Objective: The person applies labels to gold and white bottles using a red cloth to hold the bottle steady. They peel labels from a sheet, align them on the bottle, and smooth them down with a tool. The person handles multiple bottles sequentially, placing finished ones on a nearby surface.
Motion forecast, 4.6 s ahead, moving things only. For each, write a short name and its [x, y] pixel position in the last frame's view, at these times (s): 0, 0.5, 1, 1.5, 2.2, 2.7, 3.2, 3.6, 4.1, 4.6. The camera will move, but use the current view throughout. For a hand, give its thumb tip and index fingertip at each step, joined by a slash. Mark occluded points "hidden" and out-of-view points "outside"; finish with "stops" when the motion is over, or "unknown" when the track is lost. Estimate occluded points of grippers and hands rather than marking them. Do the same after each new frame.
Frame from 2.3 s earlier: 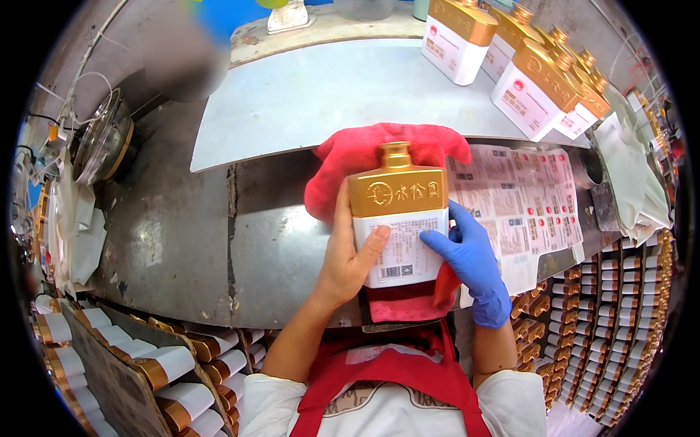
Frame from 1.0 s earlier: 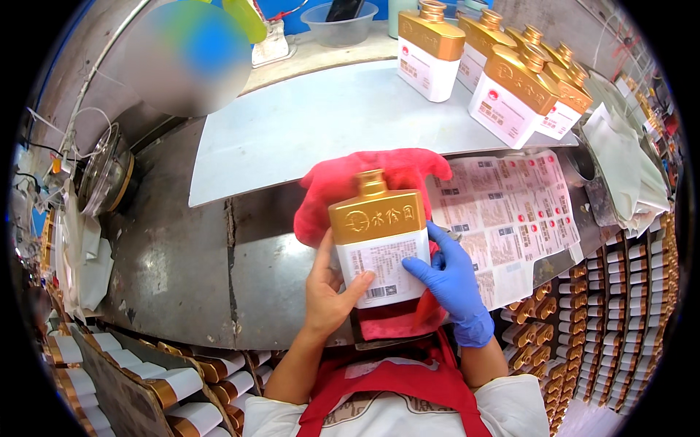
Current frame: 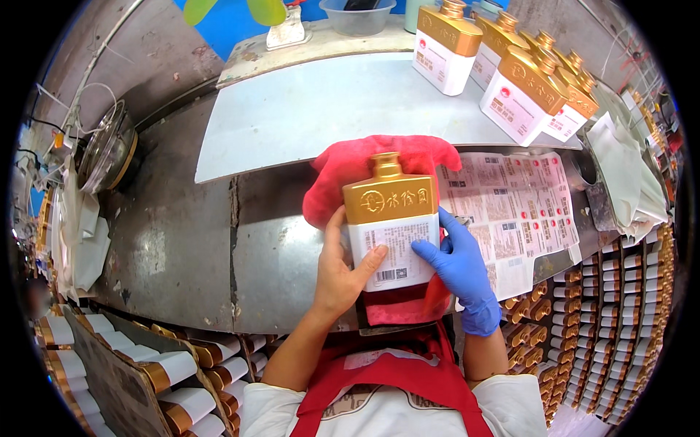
red plastic squeegee: [436, 293] [434, 298] [435, 294] [436, 287] [438, 296] [437, 306] [440, 299] [441, 296] [443, 295] [487, 241]
left hand: [382, 248]/[352, 207] [395, 267]/[352, 202] [391, 265]/[350, 203] [379, 244]/[352, 198] [380, 241]/[357, 197] [377, 240]/[355, 196] [368, 252]/[347, 207] [376, 259]/[348, 208] stops
right hand: [414, 245]/[429, 209] [408, 261]/[428, 210] [411, 248]/[425, 212] [415, 234]/[426, 209] [414, 249]/[421, 214] [412, 263]/[423, 219] [420, 255]/[433, 216] [418, 251]/[434, 213] [424, 243]/[434, 211] [489, 237]/[494, 213]

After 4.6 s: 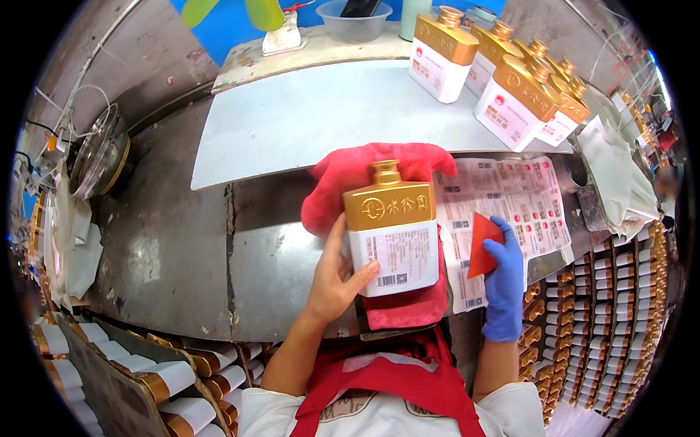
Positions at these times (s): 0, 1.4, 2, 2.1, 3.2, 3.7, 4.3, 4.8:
gold and white bottle: [392, 231] [399, 227] [405, 230] [407, 230] [382, 237] [377, 238] [377, 246] [372, 238]
red plastic squeegee: [482, 245] [387, 308] [381, 267] [383, 285] [430, 298] [447, 266] [532, 274] [560, 276]
left hand: [375, 266]/[349, 213] [356, 267]/[345, 225] [348, 284]/[343, 245] [348, 284]/[342, 246] [379, 302]/[328, 252] [375, 293]/[311, 247] [385, 297]/[367, 247] [378, 288]/[360, 239]
right hand: [484, 241]/[488, 218] [410, 310]/[394, 310] [402, 287]/[377, 286] [403, 300]/[380, 299] [444, 303]/[442, 296] [456, 276]/[451, 257] [457, 261]/[445, 236] [563, 250]/[573, 247]

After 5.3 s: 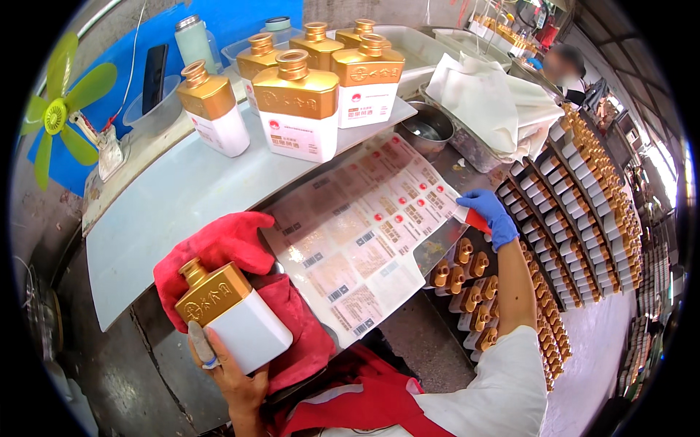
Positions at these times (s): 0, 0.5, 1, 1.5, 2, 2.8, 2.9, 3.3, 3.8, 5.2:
red plastic squeegee: [477, 221] [478, 216] [475, 218] [342, 315] [263, 310] [257, 294] [258, 294] [259, 292] [258, 290] [269, 287]
left hand: [263, 354]/[208, 330] [263, 353]/[208, 330] [274, 355]/[214, 329] [209, 354]/[202, 327] [198, 304]/[199, 301] [195, 287]/[193, 287] [195, 287]/[193, 287] [193, 286]/[192, 287] [189, 285]/[179, 260] [204, 284]/[201, 263]
right hand: [458, 202]/[461, 201] [458, 198]/[462, 199] [468, 195]/[471, 196] [298, 292]/[299, 286] [215, 287]/[219, 283] [219, 271]/[226, 267] stops

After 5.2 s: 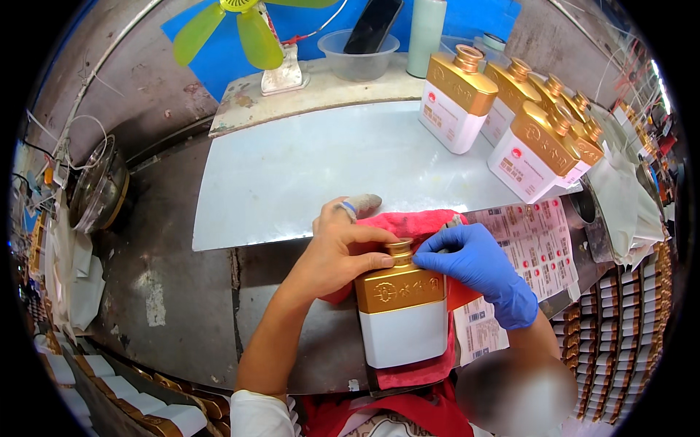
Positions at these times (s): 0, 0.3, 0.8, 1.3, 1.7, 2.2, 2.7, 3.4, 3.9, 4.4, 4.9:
red plastic squeegee: [460, 295] [456, 295] [452, 295] [446, 316] [440, 334] [449, 326] [458, 317] [463, 316] [466, 316] [474, 337] [458, 343]
right hand: [419, 259]/[421, 257] [419, 258]/[422, 258] [419, 256]/[421, 255] [425, 286]/[403, 254] [431, 277]/[414, 238] [442, 297]/[406, 263] [402, 291]/[369, 252] [421, 295]/[416, 241] [428, 265]/[405, 218] [458, 281]/[453, 232] [449, 287]/[448, 240]

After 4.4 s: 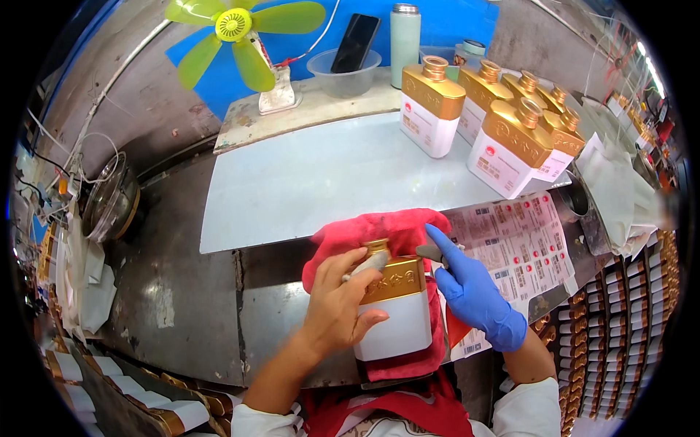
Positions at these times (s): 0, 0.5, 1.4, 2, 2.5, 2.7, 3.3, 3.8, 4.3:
gold and white bottle: [390, 302] [387, 300] [377, 297] [373, 297] [376, 297] [386, 296] stops
red plastic squeegee: [457, 328] [442, 334] [536, 310] [563, 299] [561, 289] [574, 282] [436, 362] [437, 338] hidden
clear label with red logo: hidden hidden hidden [557, 273] [562, 263] [543, 274] [388, 328] [391, 320] [388, 322]
left hand: [395, 313]/[376, 271] [361, 254]/[359, 256] [372, 339]/[332, 296] [368, 341]/[331, 298] [370, 341]/[332, 297] [387, 356]/[342, 298] [361, 356]/[342, 287] [388, 326]/[340, 277] [381, 310]/[334, 268]
right hand: [437, 273]/[431, 228] [431, 281]/[429, 237] [423, 308]/[421, 276] [558, 274]/[573, 268] [571, 261]/[575, 262] [583, 250]/[585, 252] [412, 321]/[415, 315] [422, 301]/[430, 282] [404, 326]/[428, 278]

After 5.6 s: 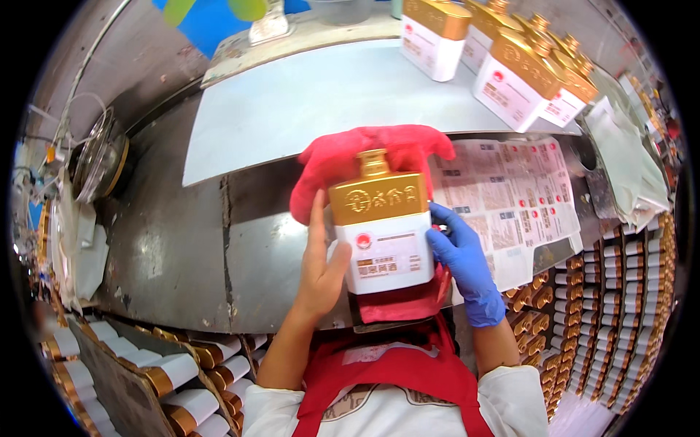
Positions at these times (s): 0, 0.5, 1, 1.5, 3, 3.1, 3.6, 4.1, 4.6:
red plastic squeegee: [443, 284] [439, 290] [435, 297] [468, 258] [406, 253] [406, 253] [406, 250] [404, 252] [479, 230]
left hand: [347, 242]/[320, 195] [375, 255]/[326, 197] [378, 258]/[327, 196] [375, 260]/[329, 196] [390, 290]/[332, 218] [390, 290]/[332, 218] [390, 289]/[332, 218] [386, 293]/[332, 218] [357, 261]/[329, 209]
right hand: [426, 235]/[427, 208] [405, 256]/[426, 209] [406, 257]/[428, 210] [479, 206]/[455, 203] [406, 264]/[411, 229] [406, 264]/[410, 229] [404, 261]/[410, 225] [403, 262]/[408, 226] [483, 230]/[495, 197]

